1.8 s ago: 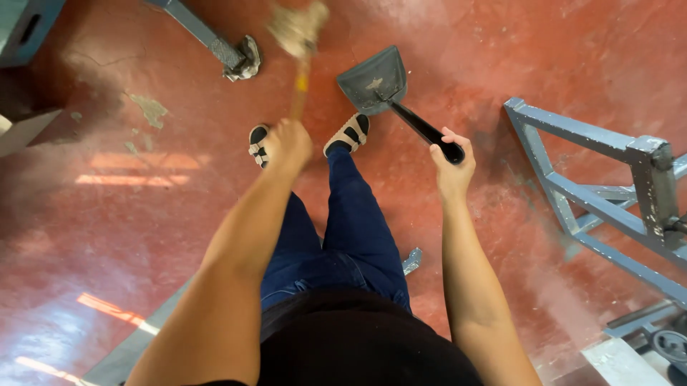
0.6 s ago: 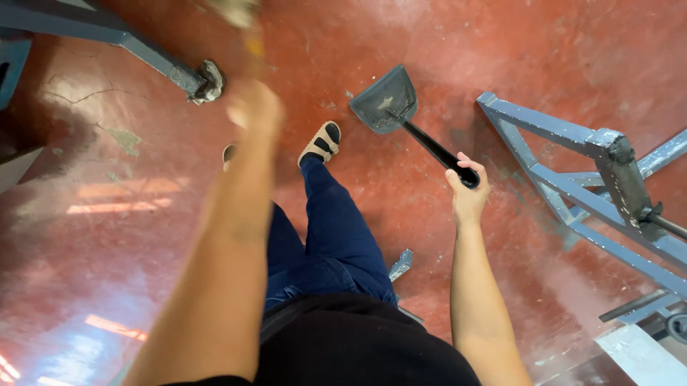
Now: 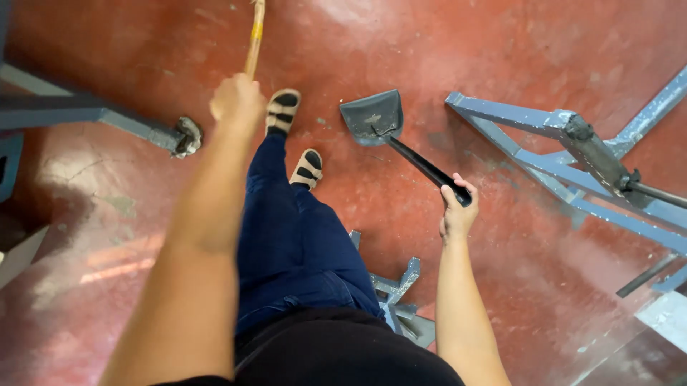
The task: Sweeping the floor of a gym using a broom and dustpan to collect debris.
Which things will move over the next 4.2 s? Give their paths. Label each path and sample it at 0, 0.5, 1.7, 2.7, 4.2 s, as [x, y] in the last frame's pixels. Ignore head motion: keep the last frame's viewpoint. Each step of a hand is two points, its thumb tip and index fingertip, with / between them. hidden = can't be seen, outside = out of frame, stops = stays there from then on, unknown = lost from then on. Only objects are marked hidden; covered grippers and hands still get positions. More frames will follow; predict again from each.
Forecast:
straw broom with yellow handle: [257, 30] outside outside outside outside
black long-handled dustpan: [383, 133] [412, 98] outside outside outside
left hand: [255, 87]/[246, 93] [272, 14]/[258, 15] outside outside outside
right hand: [443, 185]/[458, 183] [464, 160]/[480, 160] [563, 51]/[584, 53] outside outside

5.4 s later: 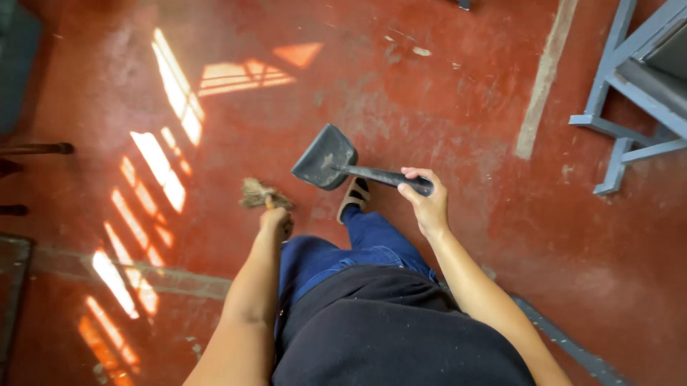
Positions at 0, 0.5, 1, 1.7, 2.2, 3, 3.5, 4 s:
straw broom with yellow handle: [268, 200] [274, 147] [253, 76] outside outside outside outside outside
black long-handled dustpan: [341, 166] [378, 59] outside outside outside outside outside outside
left hand: [284, 216]/[271, 196] [292, 156]/[292, 160] [261, 78]/[253, 77] outside outside outside outside outside
right hand: [396, 186]/[408, 180] [429, 71]/[439, 59] outside outside outside outside outside outside

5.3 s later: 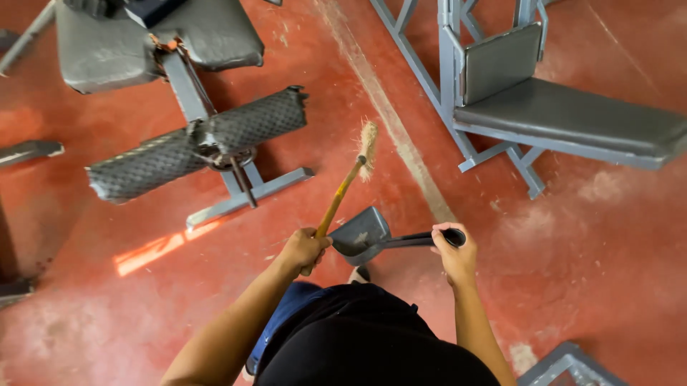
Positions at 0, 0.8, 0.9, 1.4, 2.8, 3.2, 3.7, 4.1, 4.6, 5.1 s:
straw broom with yellow handle: [343, 187] [377, 34] [383, 28] outside [405, 20] outside outside [301, 4] [269, 0] [298, 80]
black long-handled dustpan: [376, 241] [441, 89] [444, 81] [448, 29] [409, 13] [402, 12] outside outside outside outside
left hand: [326, 241]/[324, 245] [366, 79]/[365, 86] [372, 67]/[372, 73] [400, 19]/[397, 28] [388, 28]/[385, 35] outside outside [294, 9]/[295, 18] [310, 12]/[319, 23] [313, 69]/[312, 71]
right hand: [433, 229]/[440, 227] [490, 102]/[502, 101] [489, 94]/[501, 92] [481, 50]/[491, 47] [454, 27]/[459, 24] [448, 22]/[453, 19] outside outside outside outside

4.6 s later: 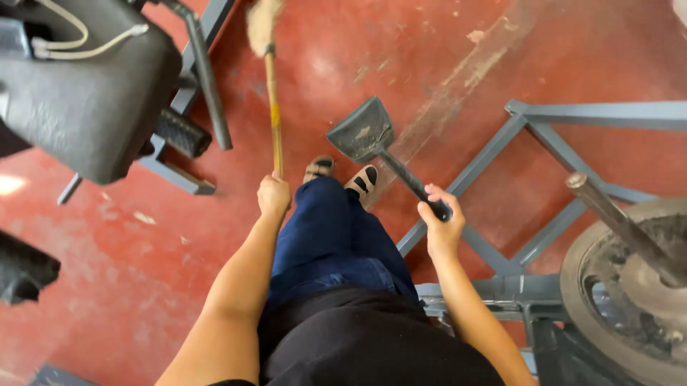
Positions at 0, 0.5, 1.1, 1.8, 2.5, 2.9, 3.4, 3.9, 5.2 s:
straw broom with yellow handle: [273, 102] [235, 171] [265, 21] [284, 41] outside outside [309, 1] outside outside
black long-handled dustpan: [375, 146] [360, 50] outside outside outside outside outside outside outside
left hand: [278, 173]/[281, 186] [264, 180]/[265, 176] [311, 53]/[307, 57] [330, 48]/[326, 58] [282, 2]/outside [290, 27]/[277, 36] [332, 53]/[327, 77] outside outside
right hand: [418, 204]/[430, 201] [418, 104]/[431, 98] [421, 16]/[435, 7] [441, 9]/[452, 2] [468, 20]/[479, 17] [482, 24]/[493, 21] [501, 38]/[513, 35] [525, 56]/[538, 54] [551, 62]/[562, 70]

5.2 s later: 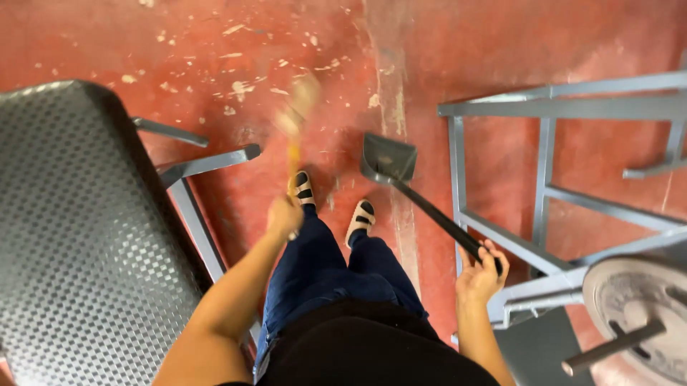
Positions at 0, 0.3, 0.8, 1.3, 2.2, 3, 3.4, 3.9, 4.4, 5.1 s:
straw broom with yellow handle: [294, 148] [355, 174] [369, 119] outside outside outside outside outside outside [280, 119]
black long-handled dustpan: [392, 175] [425, 144] [461, 119] [467, 109] [475, 1] outside outside outside outside outside
left hand: [294, 197]/[292, 208] [342, 205]/[334, 205] [356, 150]/[358, 162] [352, 63]/[344, 68] [313, 9]/[305, 9] outside outside outside/[317, 8] [289, 50]/[292, 67] [351, 153]/[363, 160]
right hand: [483, 248]/[495, 254] [513, 229]/[524, 238] [529, 168]/[543, 172] [532, 145]/[546, 146] [569, 48]/[582, 41] [596, 11]/[600, 1] outside outside outside outside

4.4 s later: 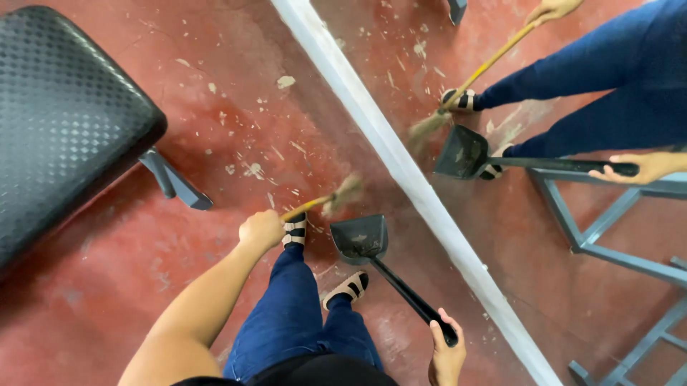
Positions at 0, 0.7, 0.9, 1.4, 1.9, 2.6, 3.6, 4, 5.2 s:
straw broom with yellow handle: [319, 200] [229, 233] [233, 289] [216, 132] [206, 80] [242, 80] outside outside outside
black long-handled dustpan: [369, 254] [333, 168] [326, 152] [337, 149] [342, 142] [301, 109] [307, 53] [272, 9] outside
left hand: [280, 223]/[272, 229] [228, 316]/[231, 327] [246, 312]/[234, 285] [263, 198]/[254, 207] [243, 145]/[236, 152] [214, 133]/[210, 131] [198, 9]/[194, 19] outside outside
right hand: [434, 327]/[440, 320] [398, 212]/[403, 203] [395, 186]/[402, 175] [407, 162]/[411, 151] [407, 165]/[414, 154] [388, 152]/[395, 145] [386, 97]/[391, 87] [350, 39]/[356, 30] outside

